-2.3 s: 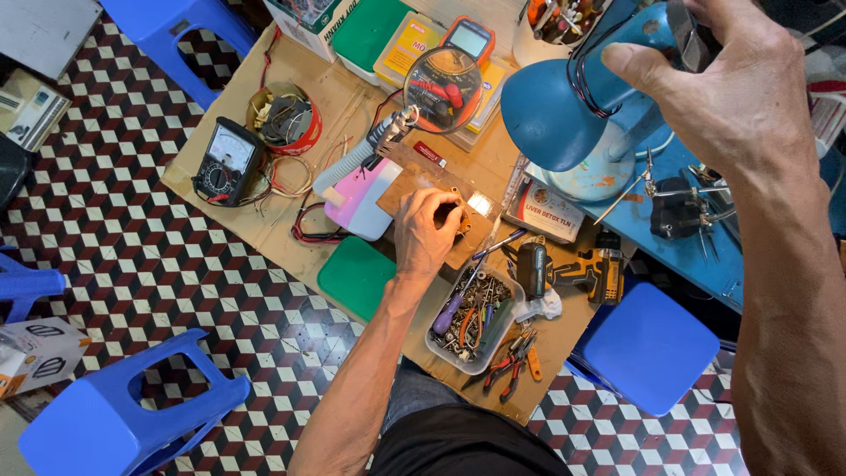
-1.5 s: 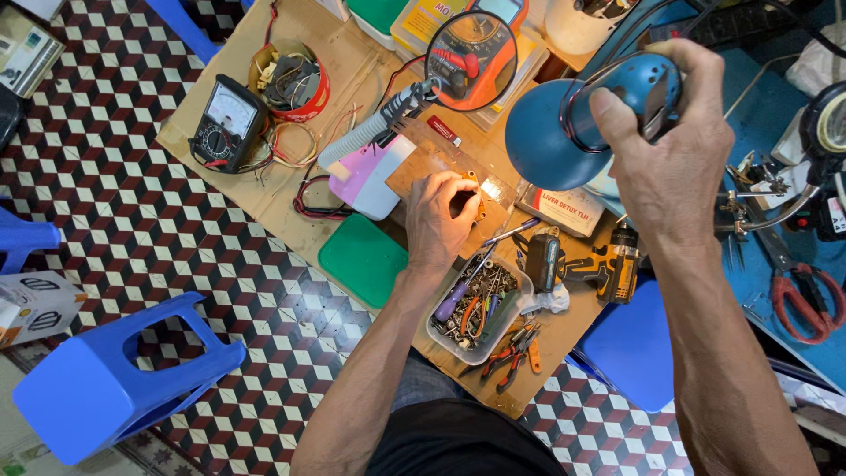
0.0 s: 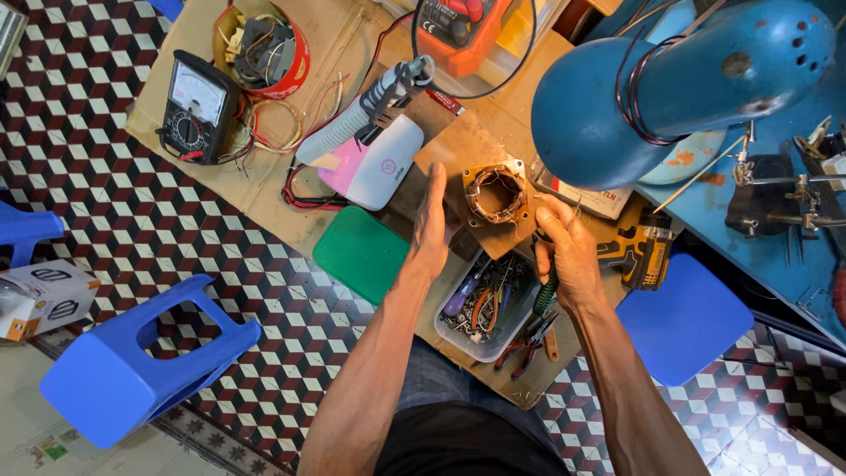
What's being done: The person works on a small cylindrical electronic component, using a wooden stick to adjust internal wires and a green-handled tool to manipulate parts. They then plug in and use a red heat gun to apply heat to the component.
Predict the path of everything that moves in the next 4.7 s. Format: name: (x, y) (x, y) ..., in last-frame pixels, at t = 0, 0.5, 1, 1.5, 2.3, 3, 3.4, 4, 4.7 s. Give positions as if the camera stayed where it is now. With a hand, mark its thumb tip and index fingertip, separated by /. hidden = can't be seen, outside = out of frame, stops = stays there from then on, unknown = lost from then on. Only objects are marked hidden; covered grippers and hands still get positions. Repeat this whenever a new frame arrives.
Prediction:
green-handled utility knife: (546, 288) (599, 284) (569, 201) (571, 247) (575, 311) (580, 246) (573, 246) (572, 243) (588, 231)
left hand: (432, 174)/(437, 167) (506, 211)/(496, 191) (502, 198)/(499, 177) (522, 198)/(518, 180) (523, 187)/(516, 186) (521, 185)/(516, 180) (522, 184)/(514, 181) (522, 194)/(516, 187) (523, 194)/(519, 189)
right hand: (542, 211)/(532, 197) (590, 231)/(583, 217) (531, 186)/(534, 171) (538, 179)/(530, 184) (576, 246)/(556, 250) (550, 217)/(540, 172) (548, 208)/(532, 177) (554, 207)/(532, 181) (556, 218)/(538, 185)

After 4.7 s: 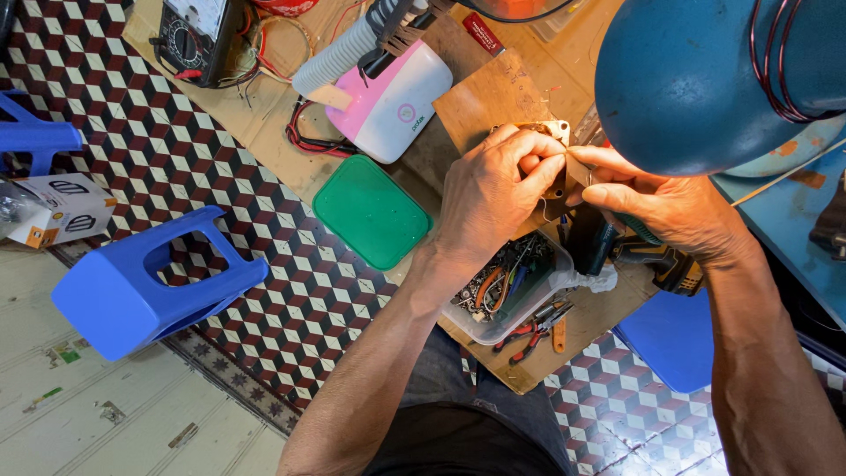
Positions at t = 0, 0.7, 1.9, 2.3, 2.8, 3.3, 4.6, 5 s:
copper-wound motor stator: (537, 161) (537, 163) (534, 164) (537, 160) (518, 141) (501, 114) (495, 115) (492, 116)
green-handled utility knife: (629, 218) (633, 214) (629, 218) (642, 244) (551, 294) (500, 254) (506, 241) (526, 253)
left hand: (560, 159)/(556, 152) (558, 162)/(553, 159) (558, 164)/(552, 158) (559, 162)/(550, 155) (546, 140)/(538, 136) (532, 133)/(528, 125) (522, 132)/(519, 126) (521, 133)/(515, 129)
right hand: (593, 196)/(580, 153) (600, 192)/(589, 153) (599, 194)/(585, 154) (649, 187)/(618, 172) (591, 219)/(561, 197) (531, 174)/(551, 161) (532, 156)/(533, 141) (565, 163)/(565, 158)

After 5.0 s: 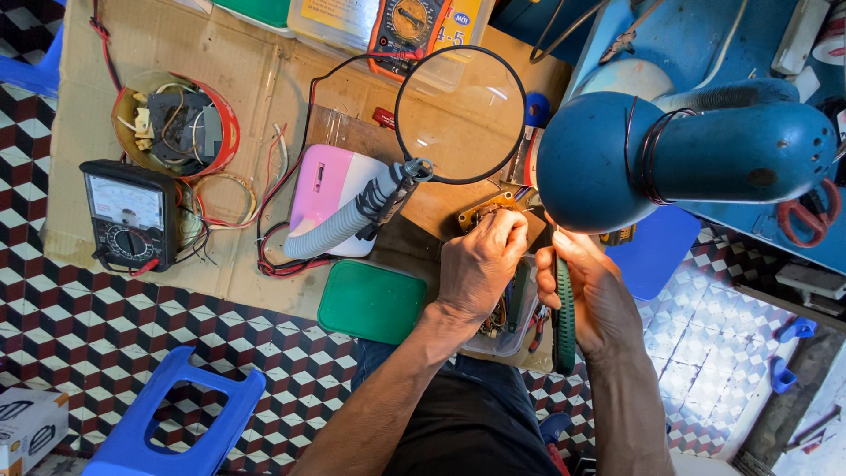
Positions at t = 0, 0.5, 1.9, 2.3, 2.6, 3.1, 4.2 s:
copper-wound motor stator: (494, 222) (496, 221) (511, 214) stops
green-handled utility knife: (562, 301) (552, 305) (534, 296) (535, 295) (534, 294) (540, 295) (547, 297)
left hand: (521, 227)/(516, 226) (522, 228)/(517, 227) (517, 237)/(531, 206) (516, 241)/(535, 205) (516, 248)/(536, 204) (522, 256)/(542, 202) (529, 248)/(551, 209)
right hand: (560, 236)/(549, 217) (563, 245)/(544, 235) (546, 236)/(528, 220) (545, 235)/(526, 219) (544, 234)/(525, 219) (548, 232)/(532, 219) (559, 235)/(540, 223)

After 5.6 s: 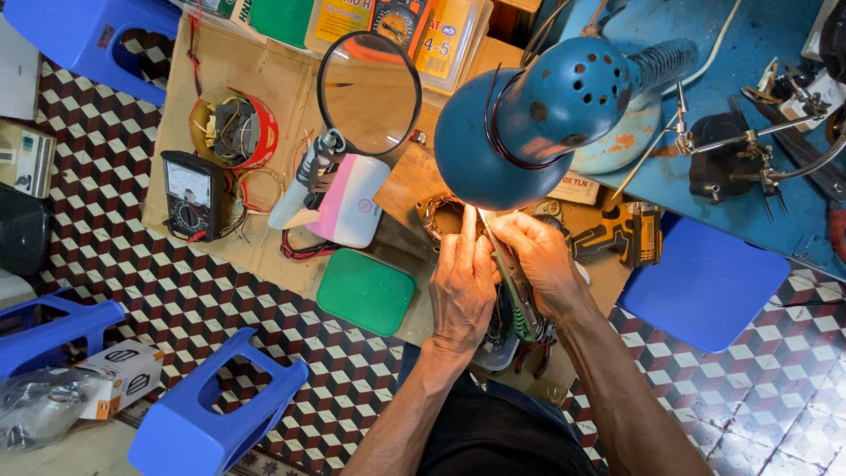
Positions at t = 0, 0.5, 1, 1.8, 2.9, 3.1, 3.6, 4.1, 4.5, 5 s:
copper-wound motor stator: (448, 219) (448, 217) (448, 218) (445, 191) stops
green-handled utility knife: (514, 280) (512, 278) (506, 280) (760, 330) outside stops
left hand: (485, 246)/(468, 202) (487, 241)/(471, 201) (488, 259)/(479, 255) (542, 278)/(533, 273) (550, 342)/(540, 344) (538, 358)/(535, 334) (490, 317)/(535, 316) (561, 329)/(574, 344) (703, 285)/(693, 268) unknown
right hand: (500, 219)/(485, 229) (500, 221)/(488, 229) (496, 220)/(482, 227) (783, 285)/(736, 266) (727, 274)/(714, 282) (612, 320)/(627, 283) (512, 374)/(514, 321) (657, 324)/(654, 288) outside outside

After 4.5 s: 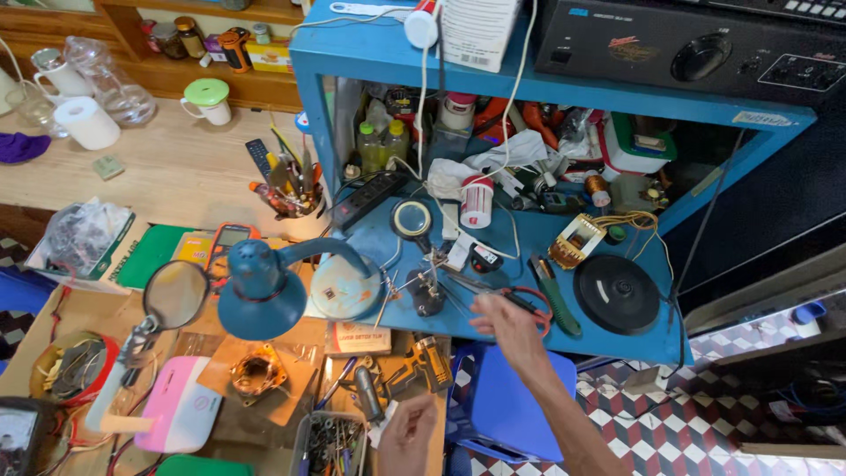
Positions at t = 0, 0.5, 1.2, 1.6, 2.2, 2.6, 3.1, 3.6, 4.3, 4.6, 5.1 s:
red corded heat gun: (496, 122) (496, 122) hidden hidden hidden (550, 169) (557, 309) (524, 442) outside outside (456, 464)
left hand: (432, 398)/(433, 391) (503, 128)/(510, 69) (482, 107)/(512, 54) (487, 110)/(516, 58) (489, 116)/(520, 61) (487, 125)/(515, 69) (538, 302)/(523, 273) (531, 454)/(490, 392) outside/(435, 422) outside outside/(437, 412)
right hand: (486, 299)/(477, 298) (515, 168)/(512, 159) (514, 84)/(518, 83) (517, 87)/(520, 88) (547, 102)/(545, 109) (588, 176)/(593, 187) (624, 318)/(614, 316) outside/(501, 467) outside (773, 438)/(737, 416) outside

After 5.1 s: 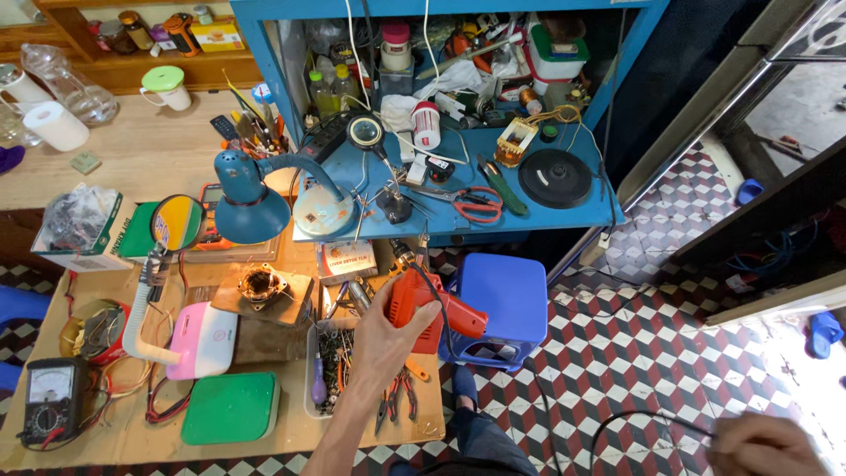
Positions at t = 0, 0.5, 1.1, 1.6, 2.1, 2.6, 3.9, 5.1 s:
red corded heat gun: (426, 309) (462, 414) (414, 339) (426, 354) (430, 367) (456, 344) (469, 311) (465, 311)
white power strip: (596, 249) (596, 249) (596, 249) (596, 249) (580, 277) (504, 187) (494, 201) (504, 195)
left hand: (437, 312)/(409, 280) (452, 445)/(474, 389) (404, 329)/(396, 325) (411, 342)/(402, 346) (413, 355)/(403, 361) (441, 329)/(433, 342) (461, 304)/(446, 312) (455, 298)/(448, 315)

